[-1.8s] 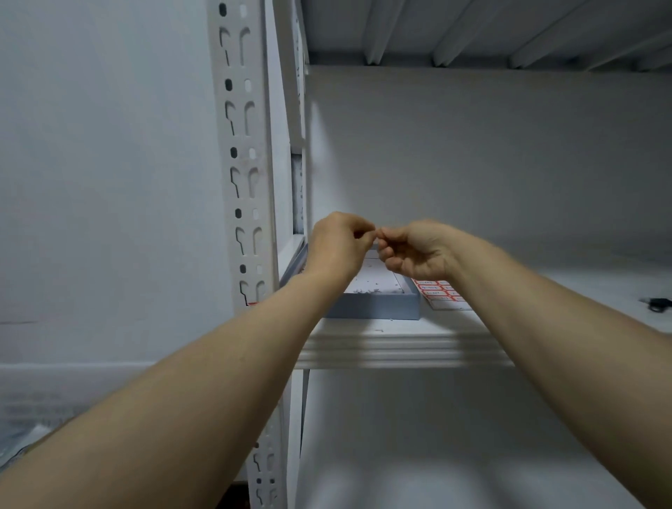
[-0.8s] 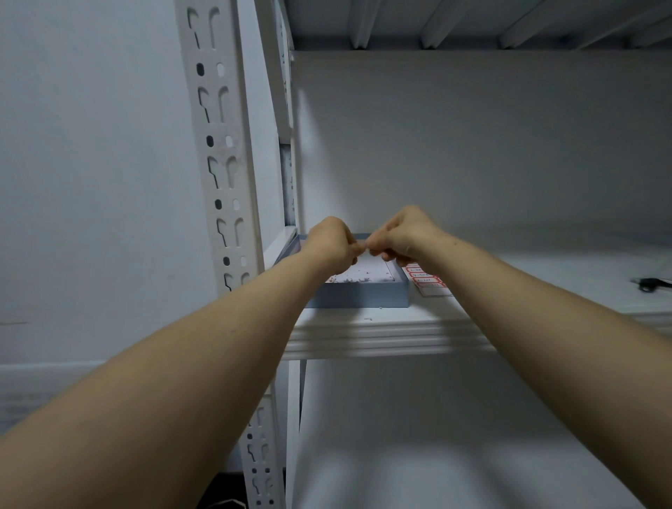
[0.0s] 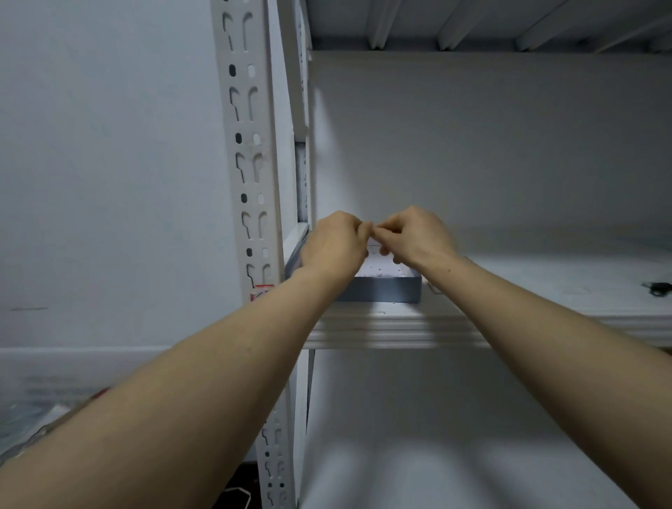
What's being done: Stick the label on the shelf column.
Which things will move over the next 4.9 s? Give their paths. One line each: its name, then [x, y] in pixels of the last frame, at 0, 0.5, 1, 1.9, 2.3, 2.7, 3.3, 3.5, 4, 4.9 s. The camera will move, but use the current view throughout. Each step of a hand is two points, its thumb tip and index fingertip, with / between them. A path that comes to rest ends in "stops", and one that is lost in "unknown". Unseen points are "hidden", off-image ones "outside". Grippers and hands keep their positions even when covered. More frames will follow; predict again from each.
left hand: [362, 222]/[365, 233] [246, 273]/[218, 255] [257, 289]/[271, 291] [259, 291]/[269, 289] [260, 291]/[270, 290] [265, 284]/[271, 290] [265, 290]/[270, 289] [270, 285]/[274, 289] [271, 289]/[272, 289] [268, 291]/[272, 290]
right hand: [373, 230]/[369, 237] [289, 224]/[271, 243] [271, 236]/[257, 240] [275, 237]/[269, 235] stops

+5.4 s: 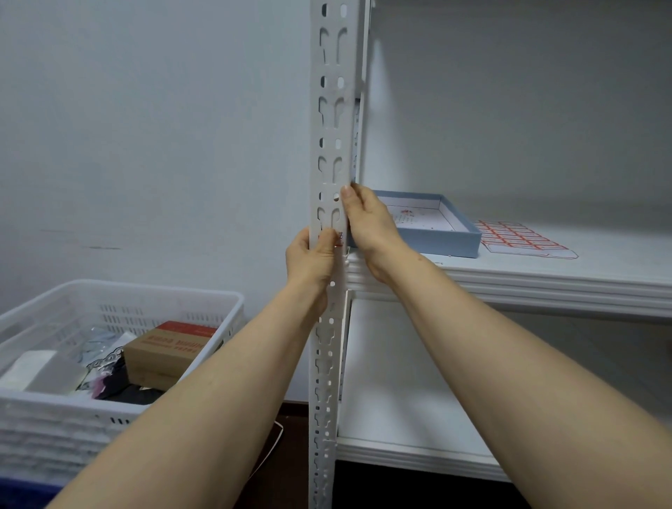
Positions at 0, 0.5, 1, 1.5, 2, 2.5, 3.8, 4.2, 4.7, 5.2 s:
left hand: [332, 234]/[338, 235] [337, 231]/[342, 234] [333, 234]/[336, 232] [333, 233]/[336, 233] [331, 236]/[338, 239] [305, 227]/[341, 232] [320, 192]/[331, 201] stops
right hand: [343, 186]/[337, 185] [343, 185]/[337, 184] [344, 187]/[339, 186] [343, 187]/[338, 186] [342, 186]/[338, 186] [335, 214]/[339, 205] [334, 217]/[347, 226] [332, 226]/[348, 230] [339, 219]/[347, 226] [325, 225]/[338, 231]

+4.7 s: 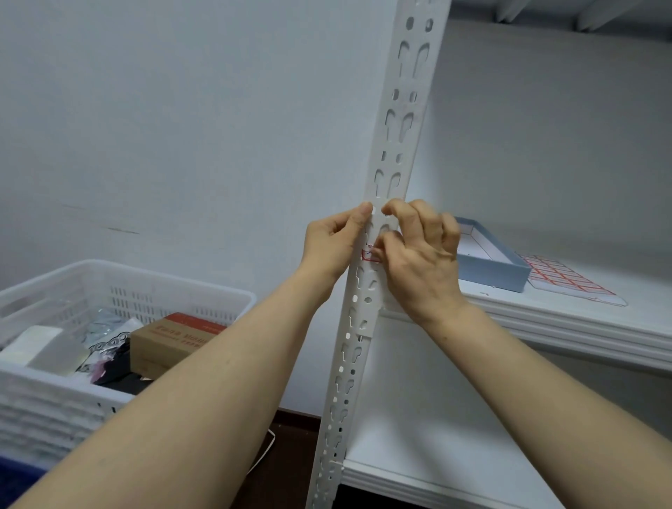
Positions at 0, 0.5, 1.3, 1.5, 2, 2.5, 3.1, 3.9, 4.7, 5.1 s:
left hand: [371, 204]/[380, 219] [371, 203]/[376, 220] [371, 202]/[376, 229] [374, 205]/[380, 224] [390, 203]/[385, 172] [507, 203]/[504, 188] [503, 200]/[500, 214] [472, 226]/[474, 233] [485, 209]/[498, 212] [458, 208]/[472, 215]
right hand: [385, 235]/[395, 243] [372, 239]/[385, 247] [388, 243]/[375, 231] [389, 241]/[383, 239] [473, 193]/[455, 208] [503, 202]/[498, 207] [505, 220]/[510, 214] [510, 238]/[502, 228] [506, 225]/[488, 203] [505, 220]/[493, 200]

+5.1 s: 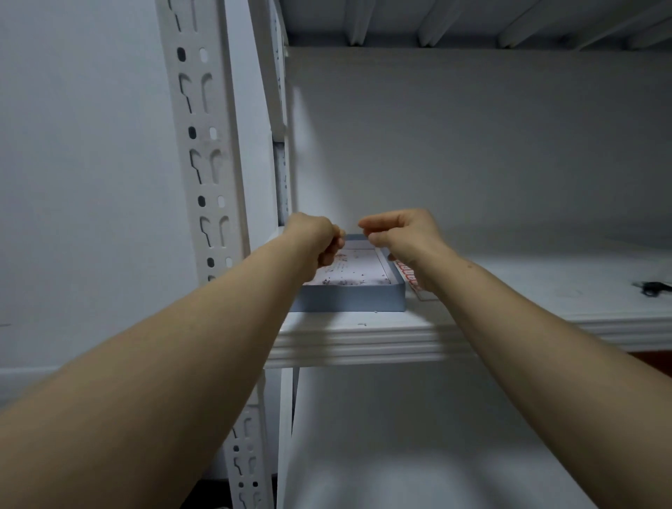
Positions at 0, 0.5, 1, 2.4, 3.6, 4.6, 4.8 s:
left hand: [328, 235]/[341, 240] [362, 253]/[339, 250] [349, 229]/[344, 251] [198, 254]/[226, 292] [201, 255]/[217, 304] [342, 238]/[339, 227] [326, 244]/[337, 231]
right hand: [373, 239]/[359, 220] [359, 251]/[358, 236] [352, 232]/[369, 236] [240, 305]/[242, 310] [258, 273]/[265, 291] [347, 233]/[345, 231] [365, 247]/[343, 222]

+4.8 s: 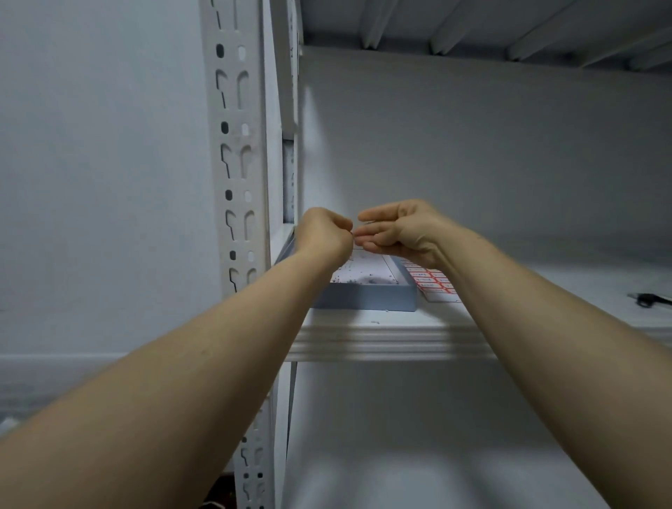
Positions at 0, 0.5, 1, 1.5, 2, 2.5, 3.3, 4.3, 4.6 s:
left hand: [341, 242]/[352, 230] [335, 232]/[345, 209] [205, 238]/[206, 223] [230, 241]/[242, 264] [228, 240]/[240, 262] [228, 239]/[240, 265] [228, 239]/[240, 264] [234, 267]/[242, 276] [252, 301]/[259, 282]
right hand: [378, 247]/[357, 222] [356, 252]/[355, 242] [324, 233]/[320, 219] [246, 283]/[246, 295] [243, 274]/[246, 294] [247, 278]/[249, 295] [244, 281]/[247, 299] [264, 287]/[263, 283] [267, 279]/[261, 277]

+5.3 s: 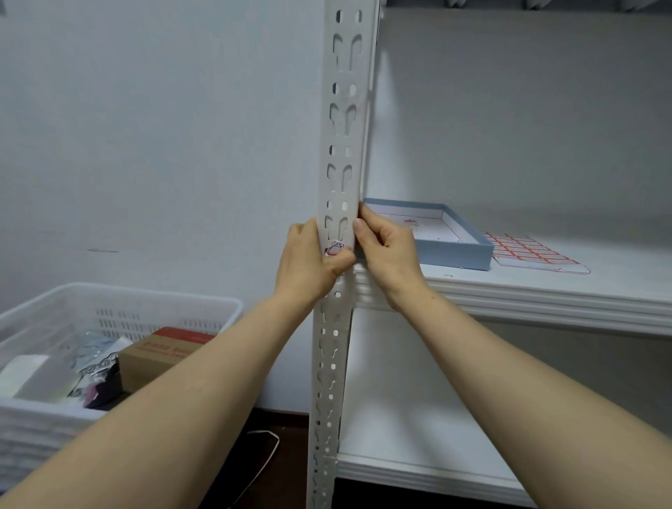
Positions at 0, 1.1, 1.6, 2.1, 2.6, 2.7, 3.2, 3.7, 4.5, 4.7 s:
left hand: [346, 250]/[337, 241] [347, 253]/[335, 237] [351, 252]/[336, 235] [344, 250]/[332, 235] [342, 252]/[327, 237] [340, 250]/[325, 236] [340, 245]/[328, 239] [330, 243]/[315, 225] [341, 242]/[338, 248] [346, 245]/[340, 253]
right hand: [355, 224]/[352, 203] [364, 239]/[351, 222] [362, 241]/[353, 222] [360, 243]/[352, 223] [360, 244]/[354, 224] [360, 245]/[354, 224] [360, 246]/[354, 225] [371, 245]/[364, 233] [366, 247]/[355, 240] [368, 248]/[357, 241]

